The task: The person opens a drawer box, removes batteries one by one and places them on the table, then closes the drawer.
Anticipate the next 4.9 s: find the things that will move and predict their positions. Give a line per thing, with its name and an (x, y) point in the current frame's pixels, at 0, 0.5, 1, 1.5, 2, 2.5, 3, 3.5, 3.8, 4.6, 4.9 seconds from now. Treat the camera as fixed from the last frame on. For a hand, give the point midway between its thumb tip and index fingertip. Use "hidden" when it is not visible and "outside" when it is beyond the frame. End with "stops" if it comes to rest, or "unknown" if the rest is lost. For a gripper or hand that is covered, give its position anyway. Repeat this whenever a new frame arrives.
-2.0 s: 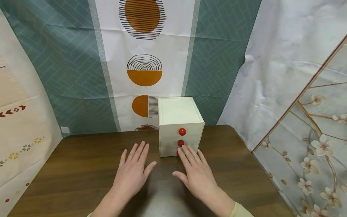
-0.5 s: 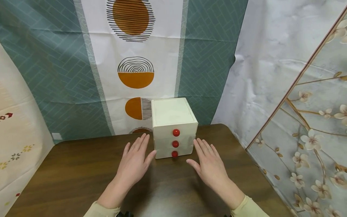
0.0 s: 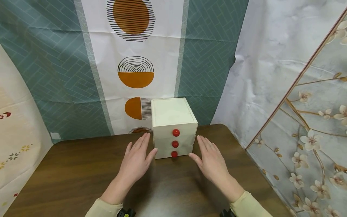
cream drawer box with red knobs: (174, 125) (174, 125) (174, 125) (174, 126) (173, 126) (169, 127) (165, 129) (161, 129) (158, 130) (153, 130) (153, 131)
cream drawer with red knob: (175, 131) (175, 131) (175, 131) (175, 132) (174, 132) (170, 133) (166, 135) (162, 136) (159, 136) (153, 138) (154, 138)
right hand: (192, 146) (192, 140) (191, 137) (189, 136) (188, 137) (185, 139) (181, 140) (178, 141) (175, 142) (171, 144) (172, 142)

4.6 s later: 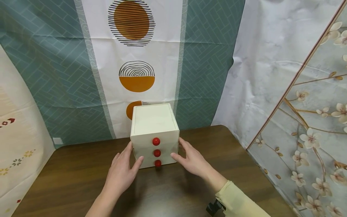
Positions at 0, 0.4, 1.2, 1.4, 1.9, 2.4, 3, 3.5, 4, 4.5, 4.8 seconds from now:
left hand: (135, 149) (134, 149) (134, 148) (134, 149) (134, 148) (132, 150) (144, 151) (155, 147) (156, 144) stops
right hand: (173, 145) (174, 143) (173, 128) (170, 127) (169, 124) stops

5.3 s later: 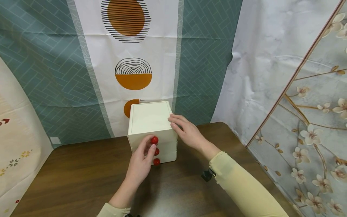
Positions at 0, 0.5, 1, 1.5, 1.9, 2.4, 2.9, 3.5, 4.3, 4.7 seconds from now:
cream drawer with red knob: (153, 139) (153, 139) (154, 140) (154, 142) (154, 143) (154, 143) (154, 144) (154, 144) (155, 146) (155, 147)
left hand: (154, 141) (154, 143) (155, 145) (155, 149) (155, 150) (156, 152) (157, 154) (157, 155) (158, 158) (157, 163)

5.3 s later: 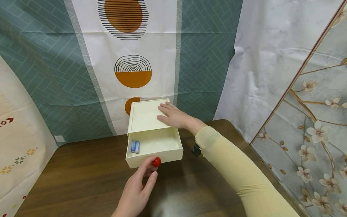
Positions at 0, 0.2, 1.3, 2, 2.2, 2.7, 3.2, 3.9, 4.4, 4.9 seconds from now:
left hand: (156, 166) (156, 166) (157, 169) (158, 171) (158, 172) (158, 172) (158, 174) (157, 178) (156, 179) (151, 179)

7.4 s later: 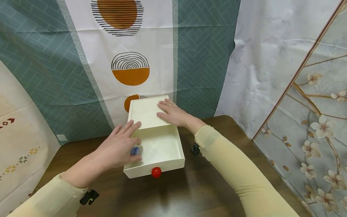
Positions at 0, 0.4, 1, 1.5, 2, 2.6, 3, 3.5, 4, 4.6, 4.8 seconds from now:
blue AA battery: (137, 153) (136, 153) (136, 153) (137, 152) (137, 148) (129, 145) (117, 146) (109, 150) (106, 157) (109, 161) (110, 163)
left hand: (139, 153) (137, 155) (135, 155) (135, 153) (135, 150) (128, 145) (116, 147) (107, 151) (105, 159) (109, 164) (110, 165)

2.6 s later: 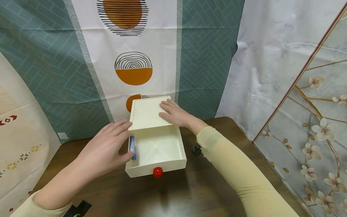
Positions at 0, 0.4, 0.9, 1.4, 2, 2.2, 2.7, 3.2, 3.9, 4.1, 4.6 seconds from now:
blue AA battery: (132, 144) (120, 145) (111, 149) (108, 156) (111, 160) (112, 162) (114, 165) (114, 167) stops
left hand: (131, 144) (119, 146) (109, 150) (107, 158) (111, 162) (112, 164) (113, 166) (112, 168) (113, 171) stops

